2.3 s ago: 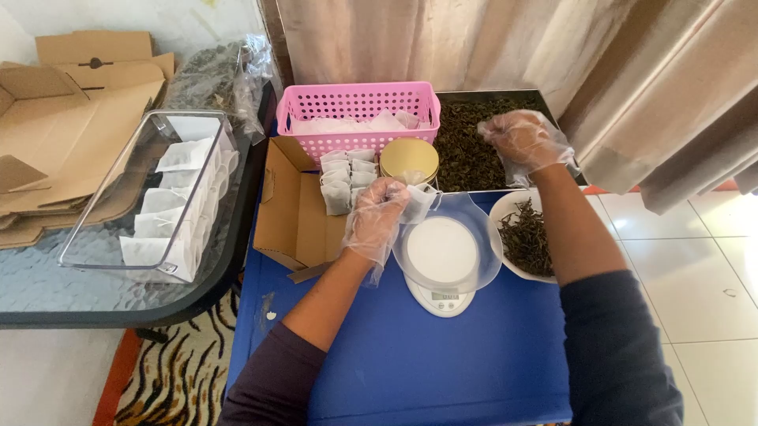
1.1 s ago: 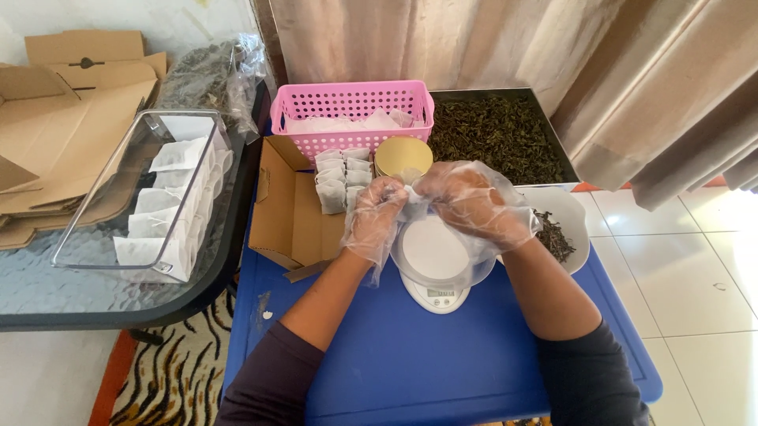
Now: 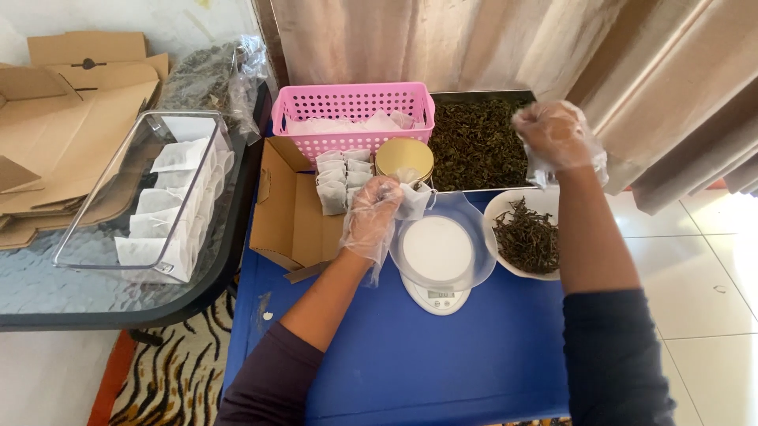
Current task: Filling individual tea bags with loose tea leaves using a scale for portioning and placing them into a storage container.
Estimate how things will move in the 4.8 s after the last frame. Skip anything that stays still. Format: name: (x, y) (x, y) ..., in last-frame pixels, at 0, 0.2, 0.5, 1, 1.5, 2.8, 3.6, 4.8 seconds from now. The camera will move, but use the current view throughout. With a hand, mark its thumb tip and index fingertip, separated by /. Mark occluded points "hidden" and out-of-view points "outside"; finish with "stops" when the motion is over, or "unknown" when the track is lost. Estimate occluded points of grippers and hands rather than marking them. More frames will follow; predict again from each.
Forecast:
filled white tea bag: (413, 200) (414, 200) (416, 202) (416, 202) (415, 202) (414, 203) (416, 204) (418, 217)
right hand: (508, 119)/(512, 123) (513, 158)/(513, 145) (493, 151)/(495, 146) (482, 145)/(478, 142) (434, 184)/(423, 182) (426, 194)/(413, 183) (427, 190)/(416, 185) (421, 213)/(419, 194)

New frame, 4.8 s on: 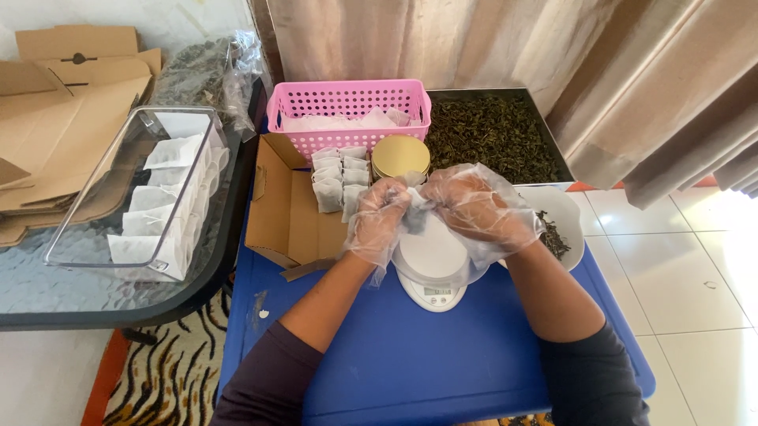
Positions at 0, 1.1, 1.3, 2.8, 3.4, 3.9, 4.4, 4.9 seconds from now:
filled white tea bag: (415, 213) (436, 200) (430, 221) stops
left hand: (412, 196)/(411, 193) (400, 196)/(392, 198) (486, 351)/(488, 363) (447, 300)/(489, 341) (444, 295)/(498, 326) (485, 348)/(480, 355) (483, 339)/(482, 346) (486, 385)/(485, 388)
right hand: (417, 209)/(416, 190) (485, 210)/(442, 205) (434, 220)/(430, 220) (456, 204)/(446, 188) (455, 202)/(446, 191) (454, 203)/(445, 186) (457, 192)/(449, 181) (450, 200)/(445, 200)

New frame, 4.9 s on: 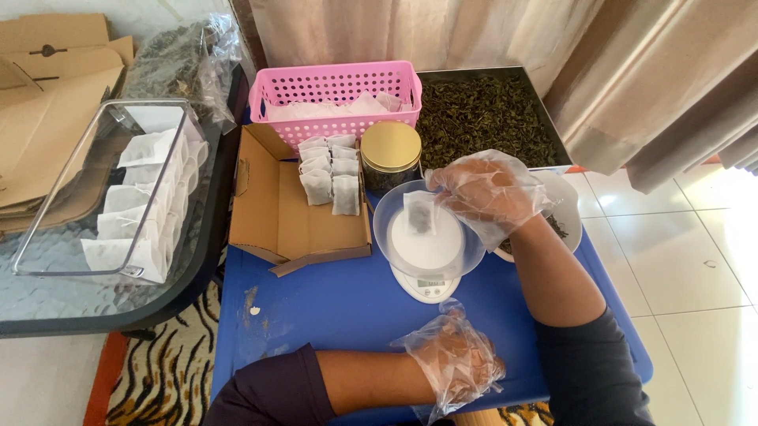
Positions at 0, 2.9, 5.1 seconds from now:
filled white tea bag: (419, 213) (428, 231) (422, 220)
left hand: (485, 375)/(484, 377) (487, 384)/(478, 382) (467, 310)/(474, 336)
right hand: (444, 189)/(439, 189) (438, 192)/(441, 207) (463, 231)/(438, 203)

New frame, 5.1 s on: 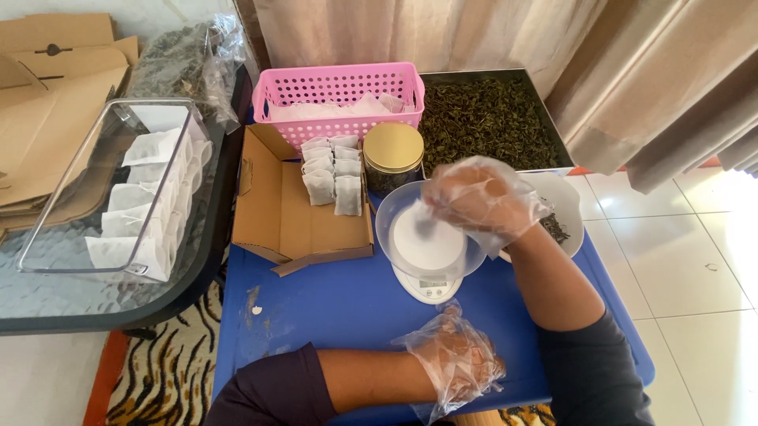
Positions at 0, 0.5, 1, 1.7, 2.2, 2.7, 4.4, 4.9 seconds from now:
filled white tea bag: (425, 220) (332, 193) (318, 192) (310, 206) stops
empty white tea bag: hidden hidden hidden hidden hidden hidden (382, 146) (399, 152)
left hand: (468, 312)/(475, 338) (448, 312)/(507, 331) (447, 312)/(501, 320) (443, 326)/(503, 335) (455, 330)/(484, 327) (452, 310)/(449, 316) (465, 328)/(473, 310) (381, 174)/(387, 160)
right hand: (466, 232)/(441, 203) (336, 175)/(339, 183) (323, 160)/(332, 177) (455, 166)/(440, 122) (455, 74)/(430, 69) (383, 128)/(372, 106) (432, 176)/(412, 149) (441, 145)/(434, 146)

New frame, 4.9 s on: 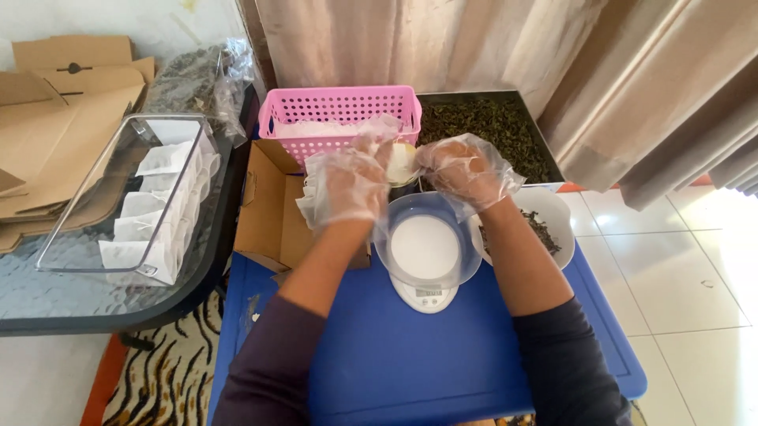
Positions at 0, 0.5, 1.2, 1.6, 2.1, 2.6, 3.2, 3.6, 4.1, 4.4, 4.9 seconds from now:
empty white tea bag: (409, 169) (425, 169) (402, 174) (408, 190) (401, 191) (398, 197) (399, 194) (397, 198) (401, 213) (403, 208) (398, 201)
left hand: (380, 180)/(386, 168) (393, 178)/(398, 150) (402, 179)/(392, 174) (401, 170)/(397, 179) (398, 181)/(395, 182) (395, 191)/(398, 188) (388, 190)/(385, 193) (393, 184)/(391, 192) (388, 195)/(386, 198) (393, 197)/(394, 188) (390, 203)/(395, 191)
right hand: (435, 152)/(430, 153) (439, 154)/(435, 156) (436, 154)/(428, 146) (406, 180)/(402, 183) (397, 201)/(395, 194) (401, 200)/(397, 196) (405, 183)/(401, 189) (414, 187)/(404, 177) (415, 194)/(413, 189) (408, 197)/(411, 194) (413, 206)/(417, 201)

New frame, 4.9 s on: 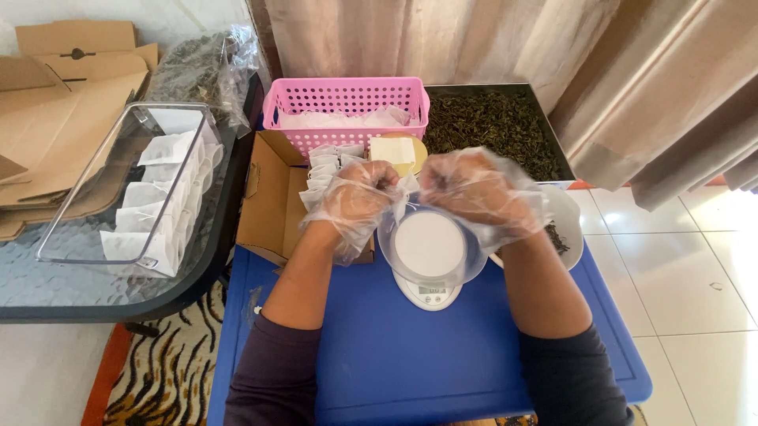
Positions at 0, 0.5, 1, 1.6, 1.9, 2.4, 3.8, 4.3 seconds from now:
empty white tea bag: (404, 195) (409, 204) (407, 200) (407, 200) (410, 201) (413, 204) (415, 209) (417, 209)
left hand: (395, 197)/(401, 185) (401, 194)/(404, 189) (401, 196)/(402, 198) (393, 191)/(396, 199) (398, 197)/(395, 201) (402, 200)/(400, 203) stops
right hand: (419, 201)/(424, 196) (415, 203)/(420, 195) (409, 197)/(414, 187) (450, 181)/(447, 176) (524, 144)/(517, 136) (468, 171)/(467, 143) (467, 137)/(454, 126) (493, 143)/(500, 141)

